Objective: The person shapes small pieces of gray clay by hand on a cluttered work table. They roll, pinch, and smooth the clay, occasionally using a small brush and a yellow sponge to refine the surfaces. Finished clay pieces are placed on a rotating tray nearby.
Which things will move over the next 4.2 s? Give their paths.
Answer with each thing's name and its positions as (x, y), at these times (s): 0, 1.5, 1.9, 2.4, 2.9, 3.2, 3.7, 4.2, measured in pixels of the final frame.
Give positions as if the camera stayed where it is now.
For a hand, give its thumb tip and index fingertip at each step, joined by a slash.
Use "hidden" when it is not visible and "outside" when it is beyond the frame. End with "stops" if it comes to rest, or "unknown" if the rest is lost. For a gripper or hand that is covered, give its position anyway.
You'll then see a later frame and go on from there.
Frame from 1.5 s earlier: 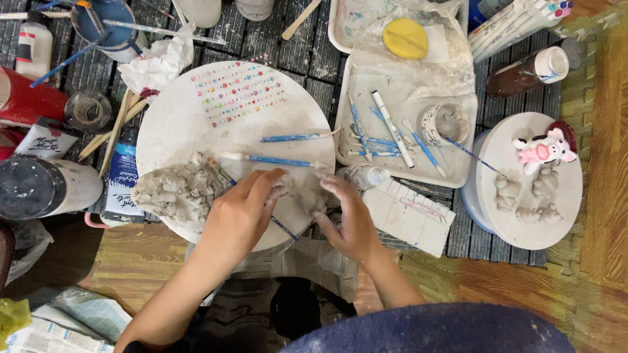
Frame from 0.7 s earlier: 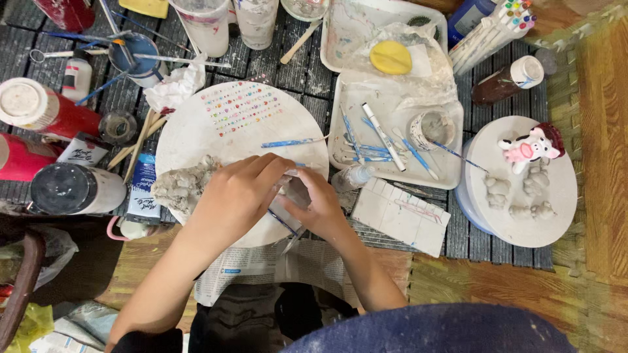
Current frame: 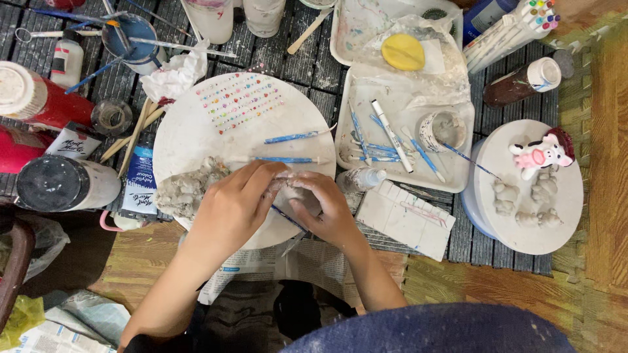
left hand: (275, 189)/(278, 168) (277, 199)/(279, 178) (278, 226)/(286, 194) (273, 219)/(278, 193) (269, 214)/(272, 192) (269, 212)/(270, 191) (270, 211)/(270, 190) (279, 186)/(284, 159)
right hand: (291, 203)/(293, 181) (295, 201)/(306, 170) (292, 204)/(302, 184) (291, 207)/(304, 186) (289, 211)/(302, 187) (291, 211)/(303, 191) (290, 211)/(306, 190) (297, 200)/(301, 175)

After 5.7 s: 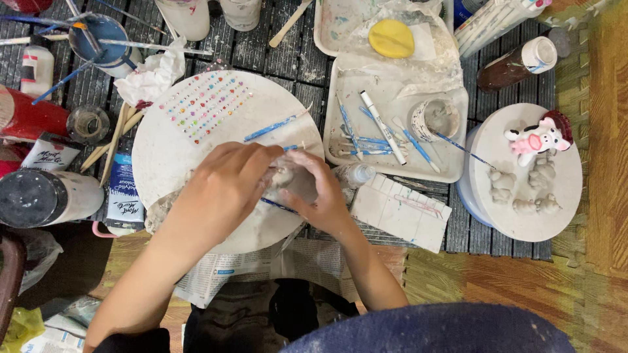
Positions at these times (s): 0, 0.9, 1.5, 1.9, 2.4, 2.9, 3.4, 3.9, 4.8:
small gray clay figurine: (281, 176) (276, 175) (307, 188) (449, 219) (534, 176) (500, 153) (501, 146) (516, 137) (516, 137)
left hand: (269, 177)/(276, 148) (256, 160)/(265, 138) (289, 185)/(303, 163) (421, 175)/(456, 153) (580, 154)/(603, 140) (521, 122)/(531, 113) (505, 119)/(515, 116) (505, 103)/(513, 101) (476, 83)/(478, 86)
right hand: (283, 191)/(296, 155) (280, 193)/(294, 153) (290, 207)/(295, 172) (485, 257)/(439, 194) (584, 167)/(534, 147) (523, 148)/(494, 141) (522, 137)/(497, 128) (534, 148)/(530, 131) (531, 177)/(538, 155)

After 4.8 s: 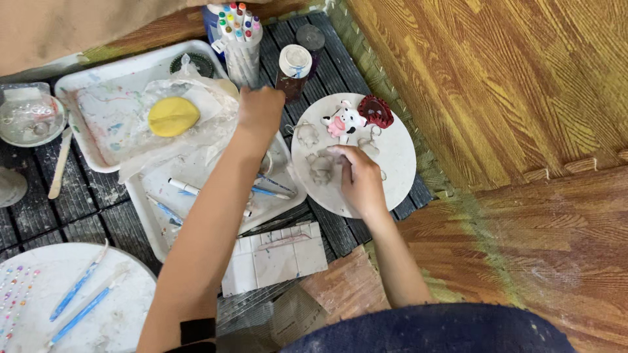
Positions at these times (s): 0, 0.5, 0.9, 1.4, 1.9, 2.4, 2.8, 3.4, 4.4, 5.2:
left hand: (270, 108)/(275, 108) (150, 162)/(161, 146) outside outside outside outside outside outside outside outside
right hand: (345, 165)/(332, 148) (269, 232)/(260, 212) outside outside outside outside outside outside outside (203, 330)/(194, 330)

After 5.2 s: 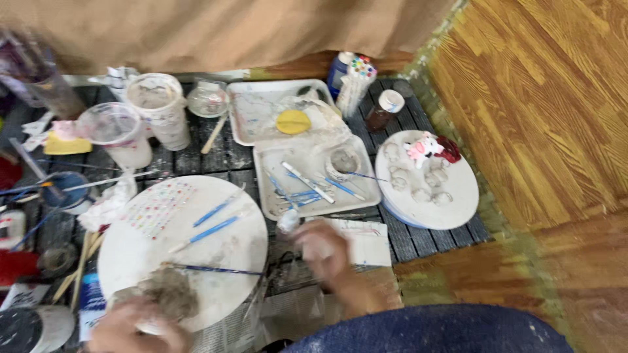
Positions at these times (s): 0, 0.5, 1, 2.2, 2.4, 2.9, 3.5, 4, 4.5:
small gray clay figurine: (392, 152) (392, 152) (375, 152) (376, 149) (375, 148) (382, 149) stops
large lump of gray clay: (162, 294) (162, 294) (162, 294) (162, 294) (162, 294) (162, 294) (162, 294) (162, 294) (138, 298)
left hand: (164, 300)/(157, 298) (391, 202)/(391, 187) (357, 157)/(368, 138) (359, 163)/(363, 138) (355, 158)/(356, 131) (351, 159)/(348, 131) (355, 161)/(356, 131) (332, 216)/(348, 184) (125, 309)/(102, 293)
right hand: (304, 246)/(299, 242) (426, 178)/(427, 174) (385, 161)/(380, 136) (395, 162)/(385, 143) (393, 155)/(385, 145) (391, 152)/(385, 142) (394, 154)/(389, 140) (379, 180)/(383, 165) (159, 312)/(150, 275)

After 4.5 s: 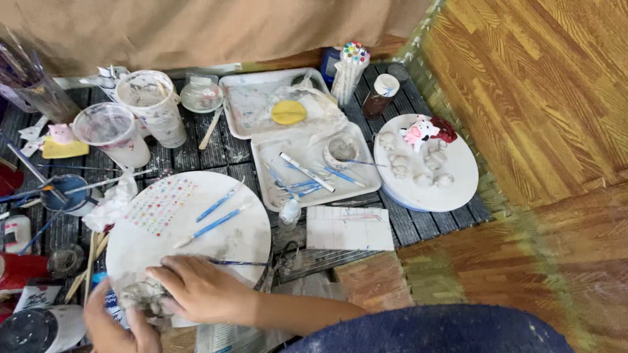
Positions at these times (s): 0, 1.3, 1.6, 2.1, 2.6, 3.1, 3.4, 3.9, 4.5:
large lump of gray clay: (143, 294) (139, 304) (145, 300) (155, 305) (169, 311) (171, 308) (199, 289) stops
small clear spray bottle: (289, 213) (289, 213) (289, 213) (289, 213) (289, 213) (289, 213) (289, 213) (285, 211) (225, 151)
left hand: (130, 305)/(108, 289) (135, 319)/(121, 287) (140, 287)/(137, 287) (127, 316)/(136, 298) (105, 329)/(130, 294) (119, 320)/(135, 288) (154, 276)/(147, 268) (177, 256)/(168, 244) (152, 321)/(141, 296)
right hand: (163, 307)/(154, 271) (165, 308)/(134, 280) (168, 299)/(142, 288) (169, 310)/(155, 287) (165, 325)/(152, 308) (163, 328)/(140, 308) (279, 231)/(281, 219) (292, 205)/(293, 191) (223, 140)/(228, 128)

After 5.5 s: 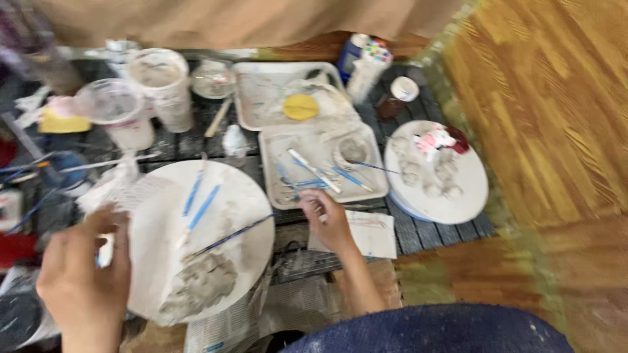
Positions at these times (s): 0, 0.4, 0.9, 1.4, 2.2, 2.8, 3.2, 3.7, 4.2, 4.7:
sheet of colorful gem stickers: (132, 201) (337, 234) (293, 150) (283, 118) (304, 120) stops
small gray clay flower: (433, 189) (433, 189) (433, 189) (433, 189) (433, 189) (440, 187) (434, 191) (397, 199) (395, 207) (399, 201)
small gray clay flower: (452, 191) (452, 191) (452, 191) (452, 191) (452, 191) (461, 198) (457, 204) (434, 211) (416, 217) (432, 205)
left hand: (123, 232)/(112, 218) (299, 250)/(321, 217) (244, 301)/(248, 276) (246, 302)/(242, 283) (370, 240)/(369, 233) (433, 198)/(443, 181) (432, 199)/(437, 186) (385, 195)/(397, 196) (387, 201)/(394, 200) (402, 211)/(396, 191)
right hand: (303, 205)/(300, 193) (308, 229)/(311, 218) (297, 153)/(306, 133) (281, 117)/(297, 95) (466, 213)/(475, 206) (455, 204)/(469, 197) (456, 210)/(464, 204) (447, 211)/(433, 205) (429, 217)/(412, 211) (425, 211)/(433, 207)

